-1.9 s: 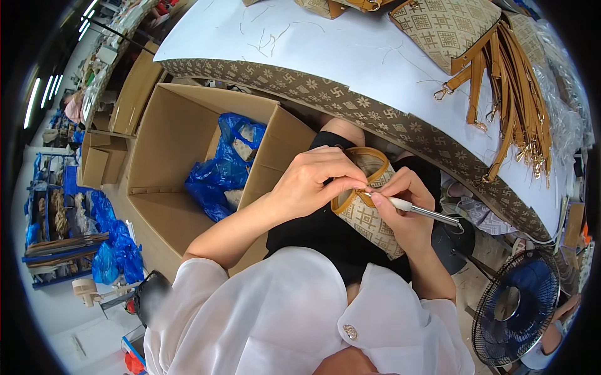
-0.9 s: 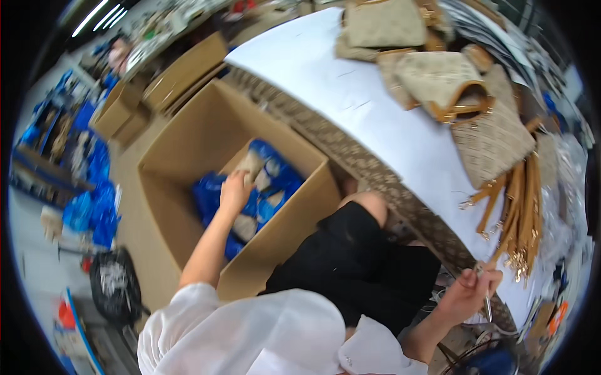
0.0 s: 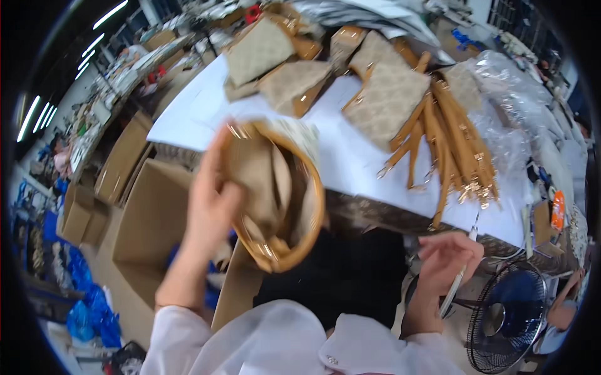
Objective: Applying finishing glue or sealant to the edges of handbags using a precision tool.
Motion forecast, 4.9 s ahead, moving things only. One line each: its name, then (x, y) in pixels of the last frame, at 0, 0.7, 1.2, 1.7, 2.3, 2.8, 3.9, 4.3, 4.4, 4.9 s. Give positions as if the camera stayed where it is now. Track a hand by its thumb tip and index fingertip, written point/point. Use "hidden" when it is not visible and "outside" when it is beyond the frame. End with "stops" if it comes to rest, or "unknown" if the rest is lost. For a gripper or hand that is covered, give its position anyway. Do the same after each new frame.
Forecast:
white and silver pen-shaped tool: (457, 279) (350, 252) (367, 236) (360, 242) (358, 249) (358, 249) (333, 284) (339, 281) stops
beige floral-patterned handbag with tan trim: (272, 192) (309, 271) (318, 272) (317, 268) (317, 269) (317, 269) (296, 234) (300, 234) stops
left hand: (235, 190)/(233, 125) (282, 242)/(286, 231) (307, 241)/(315, 235) (305, 249)/(315, 246) (308, 251)/(318, 246) (309, 252)/(318, 247) (289, 269)/(290, 266) (297, 282)/(302, 270) (297, 280)/(300, 268) (295, 277)/(295, 274)
right hand: (464, 256)/(453, 242) (325, 242)/(332, 238) (381, 219)/(348, 227) (332, 239)/(336, 238) (324, 244)/(330, 240) (324, 245)/(331, 239) (310, 282)/(314, 280) (315, 280)/(322, 277) stops

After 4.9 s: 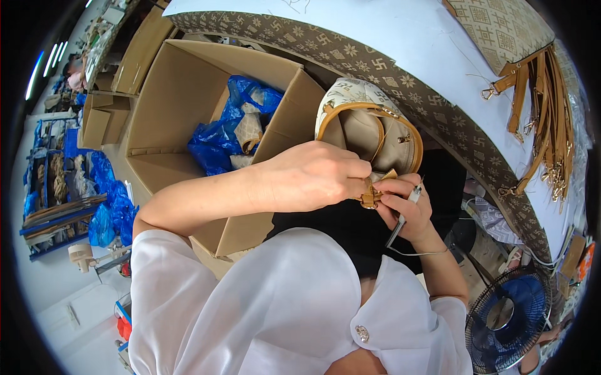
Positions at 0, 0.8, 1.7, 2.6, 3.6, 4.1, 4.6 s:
white and silver pen-shaped tool: (405, 215) (428, 210) (423, 216) (442, 190) (446, 190) (528, 248) (478, 204)
beige floral-patterned handbag with tan trim: (368, 131) (368, 130) hidden (374, 143) (381, 148) (421, 196) (406, 209)
right hand: (372, 203)/(384, 199) (385, 202)/(389, 198) (379, 204)/(389, 201) (401, 164)/(408, 166) (410, 171)/(419, 171) (517, 224)/(521, 217) (458, 188)/(459, 191)

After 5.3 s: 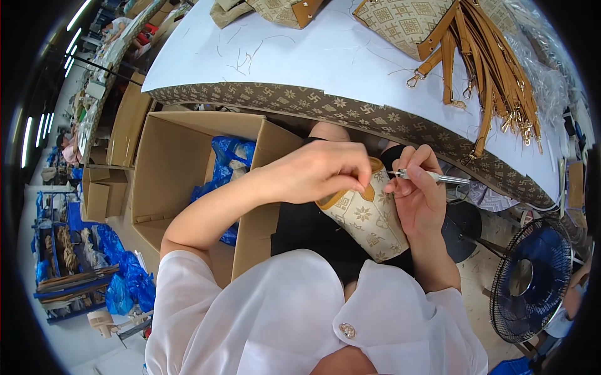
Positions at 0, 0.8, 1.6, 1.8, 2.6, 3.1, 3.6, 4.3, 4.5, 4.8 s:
white and silver pen-shaped tool: (433, 177) (427, 196) (420, 199) (420, 199) (419, 200) (418, 201) (418, 201) (506, 170) (485, 183) (435, 188)
beige floral-patterned handbag with tan trim: (366, 211) (364, 210) (363, 211) (363, 211) (364, 212) (364, 212) (364, 212) (377, 179) (349, 206) (356, 204)
left hand: (358, 192)/(360, 184) (346, 190)/(348, 182) (357, 182)/(358, 176) (359, 182)/(359, 176) (360, 184)/(359, 177) (361, 183)/(358, 177) (360, 183)/(358, 176) (338, 193)/(335, 181) (366, 168)/(366, 182) (383, 158)/(392, 174)
right hand: (410, 168)/(413, 172) (383, 185)/(395, 185) (373, 192)/(383, 191) (374, 192)/(383, 191) (373, 192)/(384, 192) (373, 192)/(383, 192) (374, 191)/(383, 192) (492, 143)/(492, 153) (471, 168)/(469, 174) (398, 180)/(410, 185)

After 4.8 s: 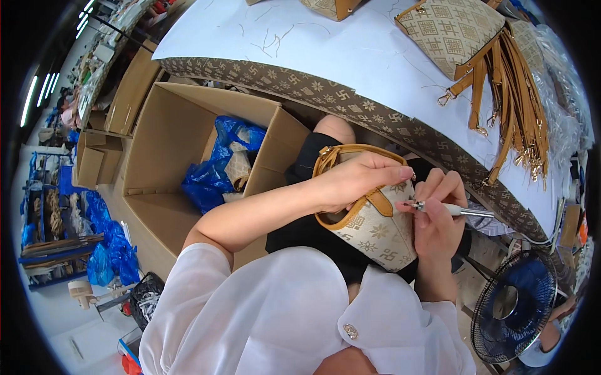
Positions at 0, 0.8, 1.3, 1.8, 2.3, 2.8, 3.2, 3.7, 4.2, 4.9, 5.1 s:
white and silver pen-shaped tool: (453, 210) (430, 207) (423, 215) (418, 219) (418, 220) (419, 219) (427, 212) (513, 203) (506, 202) (532, 217) (487, 187)
beige floral-patterned handbag with tan trim: (369, 211) (378, 209) (375, 210) (374, 211) (376, 211) (375, 212) (367, 207) (194, 113) (209, 144) (225, 173) (225, 173)
beige square-patterned handbag with tan trim: (332, 7) (332, 7) (332, 7) (332, 7) (332, 7) (332, 7) (332, 7) (332, 7) (332, 7) (346, 201) (346, 195)
left hand: (404, 170)/(408, 186) (360, 189)/(363, 184) (370, 184)/(369, 181) (372, 186)/(370, 183) (374, 185)/(371, 183) (374, 185)/(371, 183) (367, 176)/(366, 152) (209, 131)/(197, 116) outside (347, 169)/(330, 176) (332, 158)/(335, 157)
right hand: (419, 196)/(429, 202) (392, 196)/(403, 199) (384, 202)/(392, 202) (379, 205)/(387, 204) (381, 204)/(388, 205) (382, 204)/(390, 205) (395, 200)/(404, 204) (515, 183)/(511, 194) (501, 176)/(501, 183) (537, 193)/(529, 202) (478, 164)/(478, 169)

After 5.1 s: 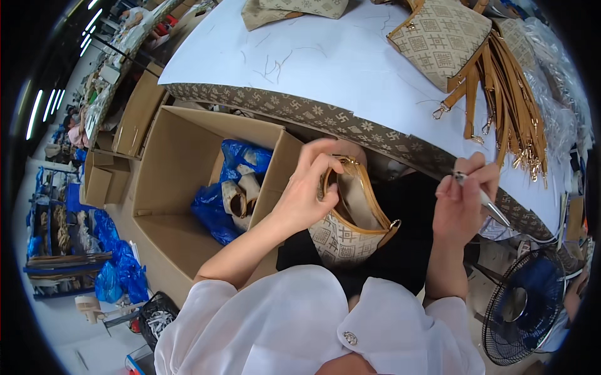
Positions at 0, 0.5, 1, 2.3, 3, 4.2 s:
white and silver pen-shaped tool: (483, 198) (440, 192) (423, 193) (398, 198) (396, 202) (380, 231)
beige square-patterned handbag with tan trim: (349, 216) (344, 229) (341, 234) (344, 236) (345, 235) (336, 177)
left hand: (335, 180)/(338, 179) (311, 189)/(334, 190) (331, 196)/(333, 191) (335, 200)/(346, 195) (337, 202)/(347, 196) (325, 226)/(328, 223)
right hand: (473, 177)/(473, 182) (419, 178)/(426, 180) (398, 184)/(405, 186) (358, 192)/(367, 191) (357, 193)/(364, 192) (354, 229)/(361, 227)

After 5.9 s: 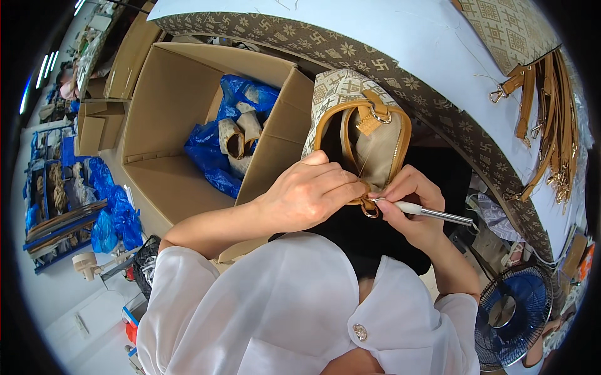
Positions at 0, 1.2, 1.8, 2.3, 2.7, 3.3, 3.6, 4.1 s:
white and silver pen-shaped tool: (424, 211) (440, 189) (512, 195) (479, 218) (459, 219) (451, 223) (449, 227) (448, 230)
beige square-patterned handbag with tan trim: (357, 136) (359, 133) (352, 123) (399, 205) (404, 212) (398, 209) stops
left hand: (350, 198)/(360, 188) (349, 197)/(360, 187) (351, 180)/(379, 158) (389, 199)/(395, 190) (377, 198)/(373, 193) (390, 173)/(388, 185) (393, 175)/(389, 187) (395, 177)/(390, 189)
right hand: (381, 202)/(390, 201) (397, 172)/(408, 173) (491, 160)/(493, 158) (442, 205)/(452, 202) (413, 205)/(426, 207) (405, 204)/(416, 207) stops

